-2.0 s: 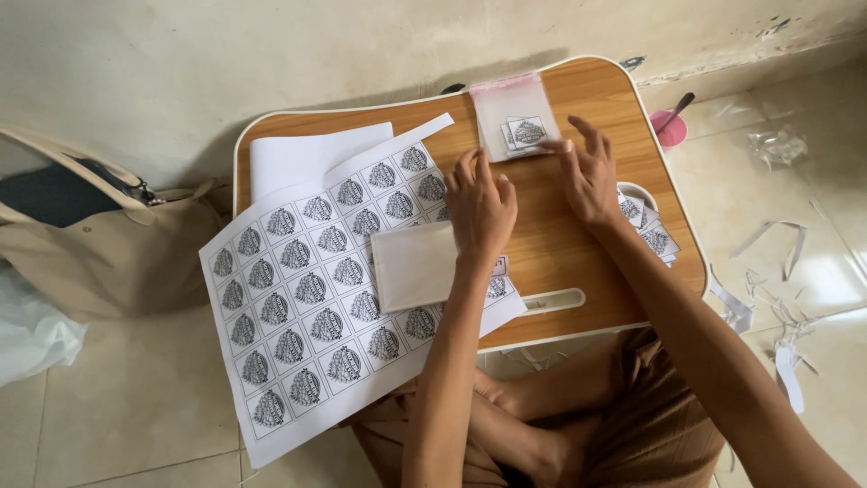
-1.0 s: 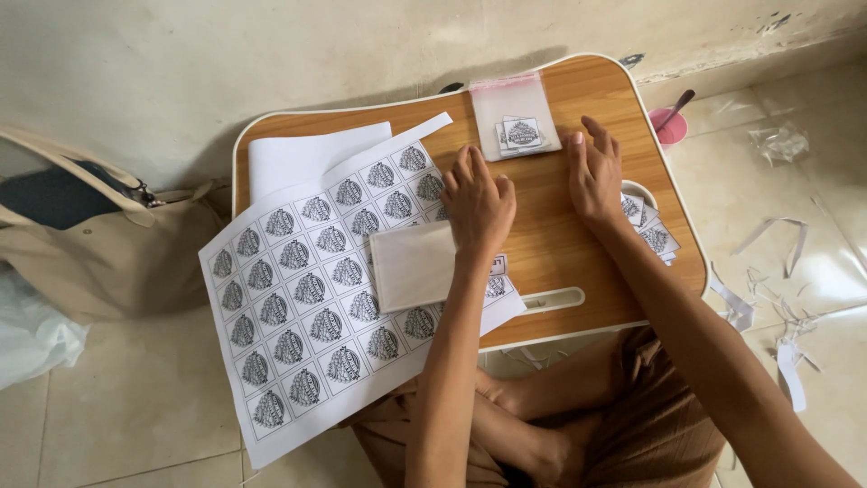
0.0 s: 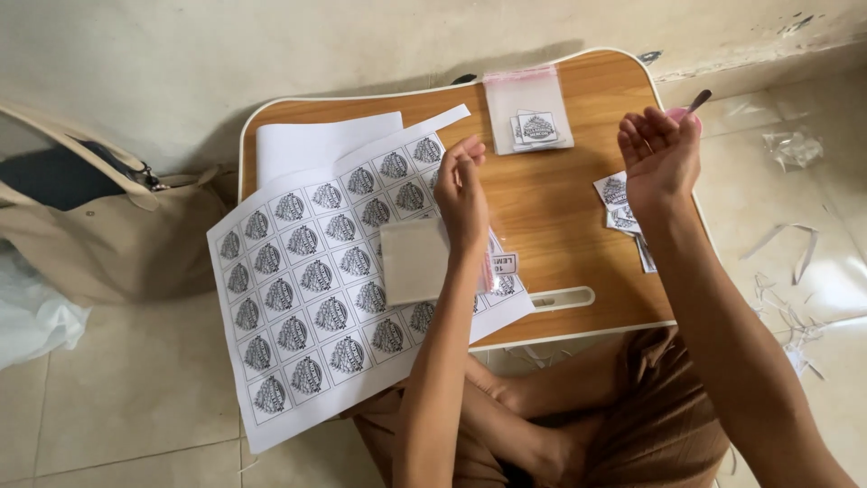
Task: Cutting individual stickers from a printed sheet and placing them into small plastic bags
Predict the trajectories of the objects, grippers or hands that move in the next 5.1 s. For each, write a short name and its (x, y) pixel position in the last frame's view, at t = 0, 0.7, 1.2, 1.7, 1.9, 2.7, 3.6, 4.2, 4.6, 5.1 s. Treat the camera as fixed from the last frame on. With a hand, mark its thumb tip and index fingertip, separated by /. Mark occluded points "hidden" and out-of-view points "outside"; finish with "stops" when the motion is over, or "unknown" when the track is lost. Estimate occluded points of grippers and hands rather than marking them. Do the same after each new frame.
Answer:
clear plastic bag with pink strip: hidden hidden hidden (450, 248) (466, 247) (568, 247) (527, 306) (557, 274) (559, 281) (591, 282)
clear plastic bag with pink strip: hidden hidden hidden hidden hidden (540, 267) (588, 271) stops
left hand: (470, 155)/(479, 138) (477, 304)/(421, 219) (478, 298)/(423, 221) (478, 294)/(423, 221) (477, 294)/(424, 221) (501, 299)/(497, 258) (514, 290)/(517, 310) (536, 320)/(556, 314) (557, 329)/(554, 284) (582, 391)/(569, 294)
right hand: (696, 113)/(653, 110) (520, 259)/(506, 253) (477, 254)/(494, 249) (494, 245)/(499, 241) (510, 238)/(515, 236) (604, 266)/(616, 261) (544, 339)/(531, 332) (552, 313)/(576, 305) (589, 312)/(595, 353) (620, 320)/(599, 314)

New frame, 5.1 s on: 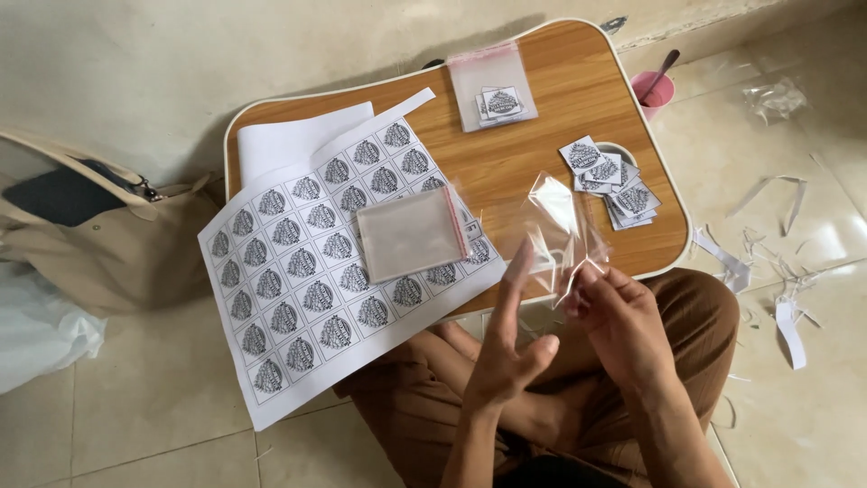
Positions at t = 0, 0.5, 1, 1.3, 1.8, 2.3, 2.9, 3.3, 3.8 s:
clear plastic bag with pink strip: (555, 241) (543, 271) (550, 275) (553, 282) (560, 278) (535, 313) (475, 286) stops
square paper sticker with black logo: hidden hidden hidden hidden hidden hidden (634, 200) (643, 214) (638, 223)
left hand: (550, 343)/(534, 253) (495, 286)/(501, 248) (516, 294)/(502, 242) (527, 302)/(508, 249) (550, 321)/(549, 251) (523, 306)/(496, 229) (460, 287)/(434, 234) stops
right hand: (588, 276)/(568, 273) (604, 282)/(545, 260) (637, 282)/(542, 261) (646, 278)/(544, 260) (648, 278)/(552, 253) (611, 267)/(524, 281) (659, 210)/(670, 217) (665, 217)/(673, 217) (649, 242)/(653, 230)

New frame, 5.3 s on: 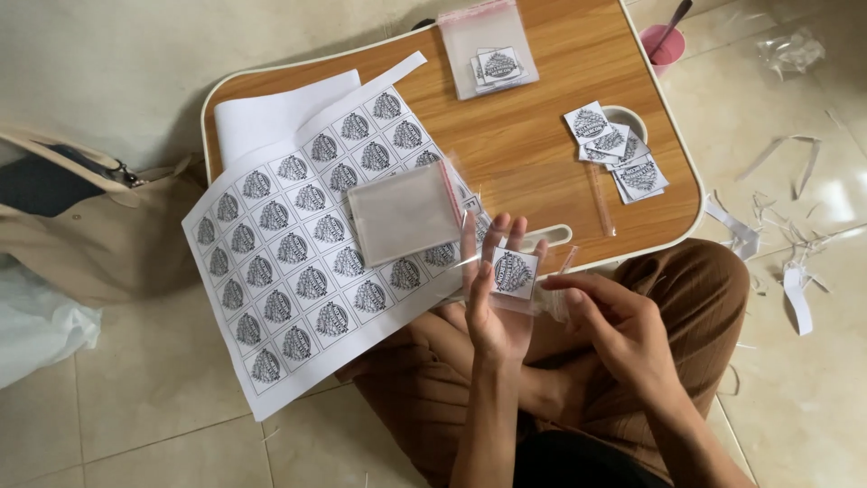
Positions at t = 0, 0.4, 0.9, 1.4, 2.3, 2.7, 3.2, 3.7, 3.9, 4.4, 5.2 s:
clear plastic bag with pink strip: (516, 275) (517, 280) (521, 278) (517, 284) (525, 291) (546, 290) (549, 283) (567, 285) (571, 321) (522, 209) (492, 50)
square paper sticker with black logo: (512, 272) (503, 272) (504, 261) (481, 263) (500, 265) (512, 264) (505, 257) (535, 264) (540, 324) (514, 250) (488, 61)
left hand: (488, 263)/(468, 213) (500, 271)/(473, 213) (521, 289)/(504, 221) (495, 281)/(481, 217) (518, 284)/(505, 219) (538, 289)/(530, 221) (512, 275)/(518, 223) (496, 309)/(444, 234) (542, 345)/(524, 268) (507, 254)/(512, 253) (394, 317)/(391, 291)
right hand: (569, 295)/(549, 281) (600, 299)/(552, 276) (620, 292)/(552, 286) (600, 316)/(579, 278) (629, 301)/(587, 288) (619, 309)/(559, 290) (651, 302)/(651, 259) (624, 276)/(627, 207) (628, 290)/(592, 218) (587, 235)/(574, 219) (513, 53)/(509, 60)

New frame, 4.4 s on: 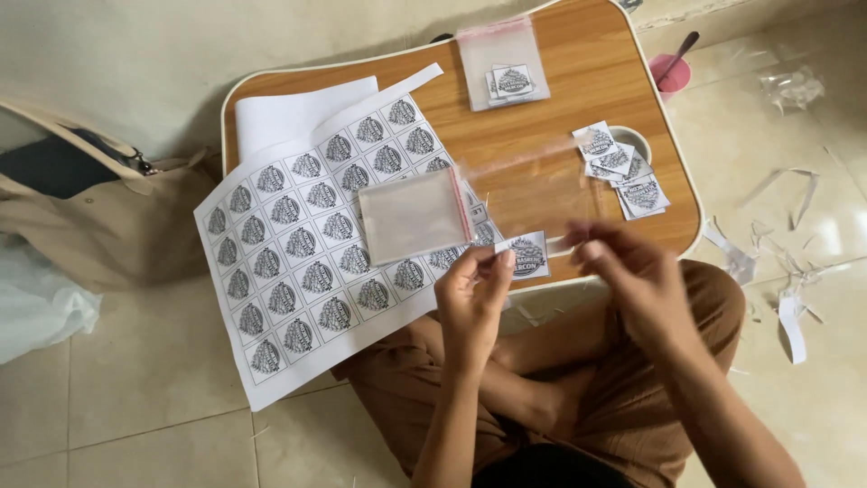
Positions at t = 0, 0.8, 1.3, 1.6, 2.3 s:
clear plastic bag with pink strip: (531, 217) (504, 66) (495, 66) (489, 72) (489, 72)
square paper sticker with black logo: (522, 256) (499, 77) (497, 83) (493, 90) (493, 90)
left hand: (514, 260)/(518, 260) (398, 319)/(396, 293) (406, 322)/(408, 299) (414, 321)/(416, 298) (438, 335)/(441, 312)
right hand: (591, 246)/(579, 230) (523, 71)/(519, 78) (515, 73)/(520, 86) (551, 66)/(556, 58) (576, 242)/(614, 238)

